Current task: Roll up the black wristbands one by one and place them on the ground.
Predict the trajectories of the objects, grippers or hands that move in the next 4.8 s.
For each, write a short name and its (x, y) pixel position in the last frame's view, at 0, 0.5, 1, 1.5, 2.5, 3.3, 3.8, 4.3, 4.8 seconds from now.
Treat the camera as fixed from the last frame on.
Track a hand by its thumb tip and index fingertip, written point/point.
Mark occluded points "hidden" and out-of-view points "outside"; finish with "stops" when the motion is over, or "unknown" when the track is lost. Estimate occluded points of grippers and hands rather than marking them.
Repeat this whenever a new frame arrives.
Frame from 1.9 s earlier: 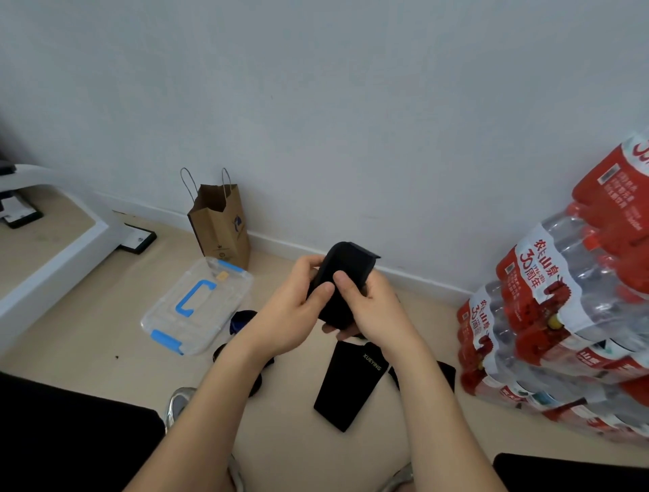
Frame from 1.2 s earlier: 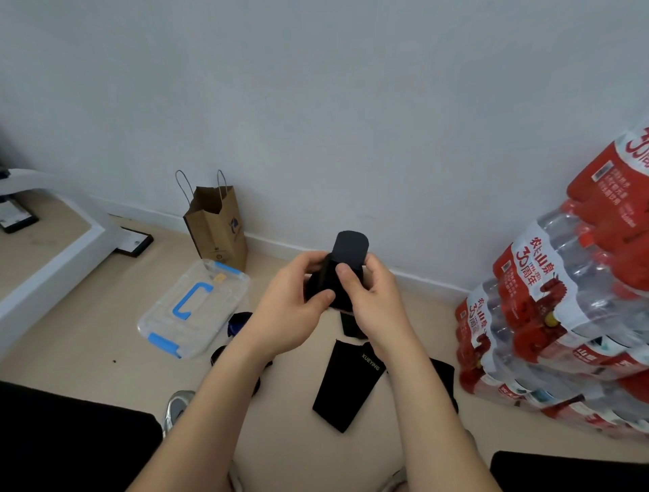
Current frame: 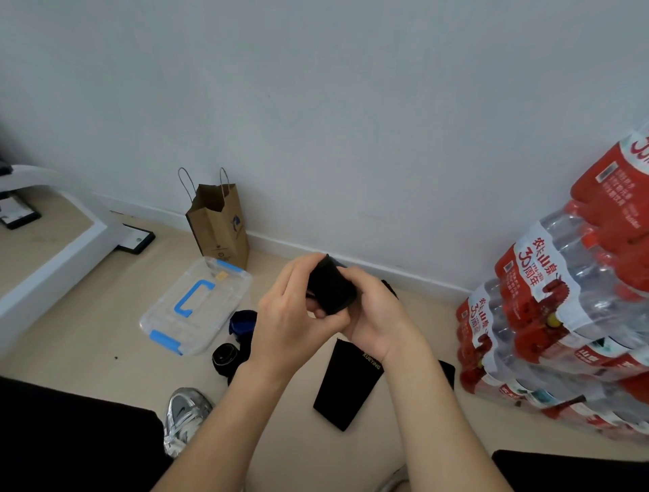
black wristband with rounded tab: (331, 285) (332, 287) (320, 339) (317, 372) (280, 351) stops
black wrist wrap with white XTEP logo: (446, 373) (446, 373) (446, 373) (446, 373) (413, 335) (392, 299) (360, 343) (362, 360) (344, 323)
black wristband with yellow logo: (347, 385) (347, 385) (347, 385) (347, 385) (347, 385) (347, 385) (347, 385) (347, 385) (355, 361)
left hand: (333, 308)/(322, 260) (323, 286)/(328, 286) (323, 333)/(323, 314) (323, 370)/(329, 358) (332, 360)/(339, 353) (369, 279)/(393, 279) (345, 301)/(339, 296) (347, 347)/(357, 338) (316, 350)/(317, 340)
right hand: (332, 270)/(312, 274) (336, 283)/(326, 277) (325, 330)/(320, 328) (332, 358)/(323, 358) (394, 379)/(404, 380) (376, 292)/(370, 260) (366, 290)/(363, 309) (363, 309)/(354, 300) (348, 392)/(336, 373)

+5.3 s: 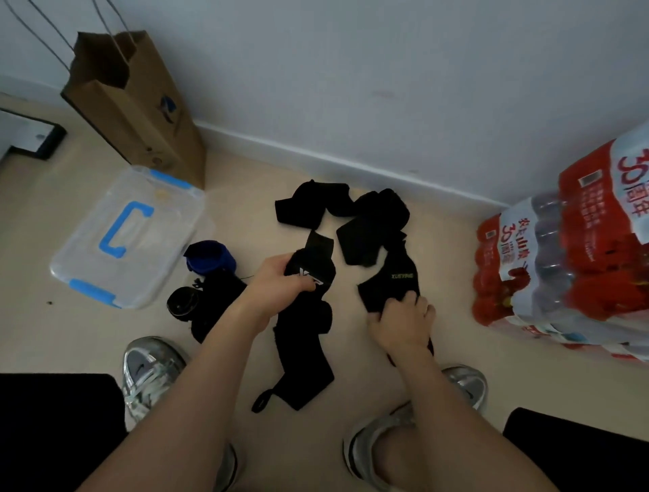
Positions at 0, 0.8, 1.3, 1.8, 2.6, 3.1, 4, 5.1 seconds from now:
black wrist wrap with white XTEP logo: (304, 320) (310, 278) (321, 339) (305, 326) (302, 300) (311, 350) (325, 382) (334, 432)
black wristband with yellow logo: (391, 291) (394, 313) stops
black wristband with yellow logo: (364, 237) (393, 218) (428, 226) (428, 325) hidden hidden hidden outside
black wrist wrap with white XTEP logo: (319, 201) (319, 201) (319, 201) (319, 201) (322, 220) (351, 238) (391, 274) (426, 214)
left hand: (315, 284)/(318, 264) (317, 254)/(320, 257) (311, 274)/(315, 273) (308, 256)/(312, 256) (307, 251)/(313, 255) (313, 279)/(319, 290) (320, 279)/(324, 285) (337, 219)/(345, 244)
right hand: (377, 315)/(388, 321) (407, 221)/(404, 214) (461, 222)/(451, 221) (404, 276)/(408, 257) (367, 238)/(360, 241) (405, 218)/(406, 220) (422, 251)/(449, 221) (434, 162)/(426, 190)

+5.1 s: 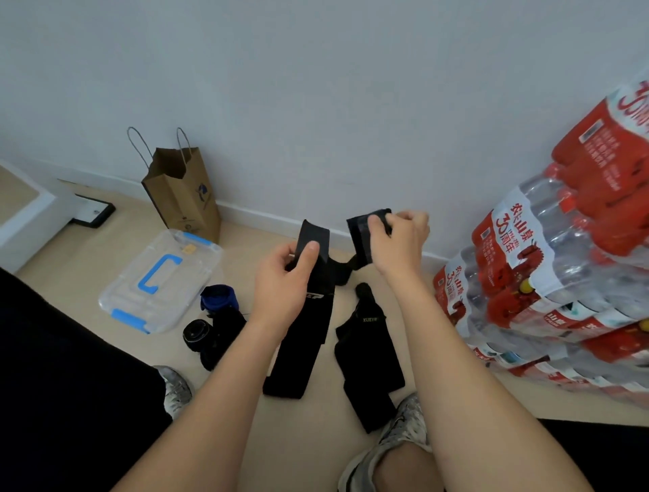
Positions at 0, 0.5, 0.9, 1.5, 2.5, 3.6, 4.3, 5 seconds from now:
black wrist wrap with white XTEP logo: (307, 320) (306, 226) (313, 166) (317, 135) (303, 150) (349, 159) (347, 146) (386, 155)
black wrist wrap with white XTEP logo: (365, 241) (344, 47) (359, 28) (356, 151) (344, 130) (321, 104) (276, 155) (312, 140)
left hand: (314, 243)/(319, 259) (318, 133)/(324, 157) (322, 65)/(319, 100) (296, 29)/(314, 55) (299, 50)/(317, 84) (295, 66)/(321, 29) (281, 85)/(289, 91) (307, 100)/(320, 105)
right hand: (374, 218)/(373, 236) (363, 31)/(335, 79) (361, 38)/(375, 24) (343, 122)/(326, 121) (326, 107)/(312, 105) (342, 63)/(329, 80) (318, 98)/(324, 112) (336, 73)/(346, 96)

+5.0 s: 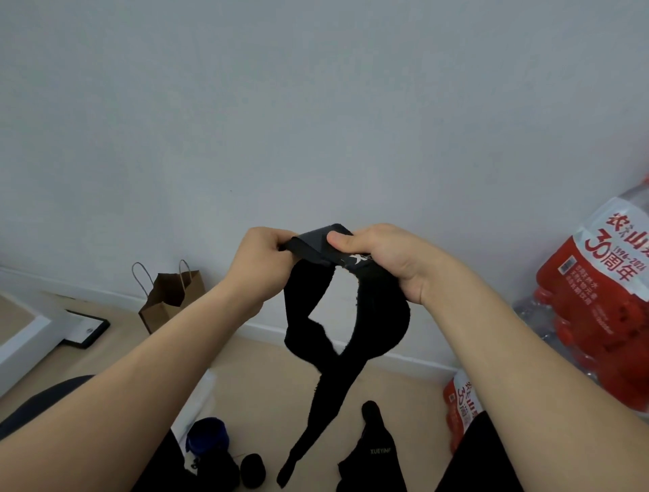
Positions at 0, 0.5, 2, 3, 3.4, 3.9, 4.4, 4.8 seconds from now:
black wrist wrap with white XTEP logo: (377, 309) (387, 309) (342, 246) (309, 258) (302, 258) (311, 275) (316, 270) (329, 282)
black wrist wrap with white XTEP logo: (304, 314) (296, 344) (287, 370) (321, 393) (308, 401) (308, 405) (308, 397) (310, 403)
left hand: (301, 255)/(312, 260) (290, 250)/(320, 236) (309, 272)/(303, 299) (303, 237)/(304, 232) (315, 256)/(312, 228) (306, 225)/(317, 221) (310, 220)/(326, 212) (328, 235)/(332, 220)
right hand: (326, 243)/(336, 264) (334, 253)/(341, 270) (355, 223)/(334, 209) (321, 268)/(313, 241) (332, 235)/(339, 230) (324, 222)/(322, 228) (338, 224)/(329, 211) (347, 232)/(346, 223)

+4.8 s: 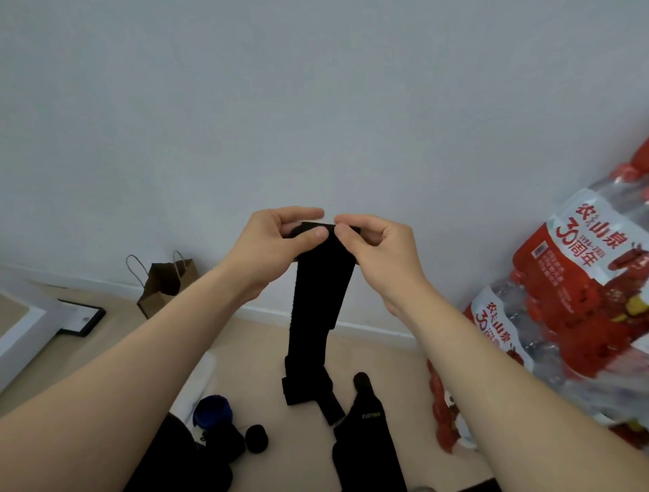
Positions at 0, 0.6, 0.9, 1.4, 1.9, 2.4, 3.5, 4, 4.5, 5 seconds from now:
black wrist wrap with white XTEP logo: (322, 276) (310, 288) (296, 284) (301, 292) (310, 284) (304, 275) (305, 288) (301, 288) (300, 277) (281, 265)
black wrist wrap with white XTEP logo: (308, 385) (314, 404) (295, 395) (297, 407) (309, 393) (308, 388) (297, 426) (294, 449) (289, 413) (274, 406)
left hand: (320, 232)/(323, 216) (303, 242)/(306, 241) (293, 246)/(295, 241) (305, 256)/(304, 245) (300, 235)/(307, 243) (297, 243)/(299, 229) (299, 244)/(305, 272) (291, 234)/(300, 264) (291, 231)/(299, 235) (274, 219)/(279, 225)
right hand: (338, 228)/(337, 219) (318, 249)/(321, 241) (311, 247)/(309, 241) (317, 250)/(317, 249) (320, 236)/(316, 242) (321, 222)/(315, 239) (310, 249)/(319, 249) (308, 257)/(302, 239) (304, 245)/(300, 228) (297, 229)/(290, 222)

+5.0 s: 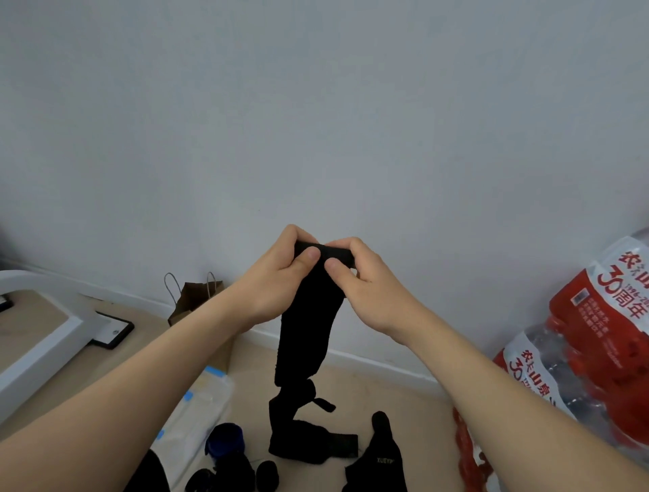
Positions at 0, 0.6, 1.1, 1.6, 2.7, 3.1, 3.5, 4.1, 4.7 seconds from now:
black wrist wrap with white XTEP logo: (315, 292) (325, 280) (326, 280) (325, 273) (327, 261) (327, 252) (311, 240) (319, 243) (326, 246)
black wrist wrap with white XTEP logo: (300, 436) (310, 412) (317, 403) (306, 409) (318, 361) (321, 365) (305, 343) (314, 340) (318, 328)
left hand: (313, 247)/(316, 253) (328, 249)/(331, 237) (326, 272)/(321, 254) (326, 266)/(325, 246) (326, 255)/(328, 254) (332, 257)/(332, 254) (316, 240)/(311, 238) (325, 234)/(332, 247) (330, 242)/(338, 251)
right hand: (332, 259)/(326, 251) (338, 260)/(338, 243) (336, 249)/(329, 248) (338, 252)/(331, 242) (342, 257)/(333, 246) (337, 259)/(337, 241) (324, 300)/(324, 263) (328, 264)/(339, 276) (343, 265)/(337, 256)

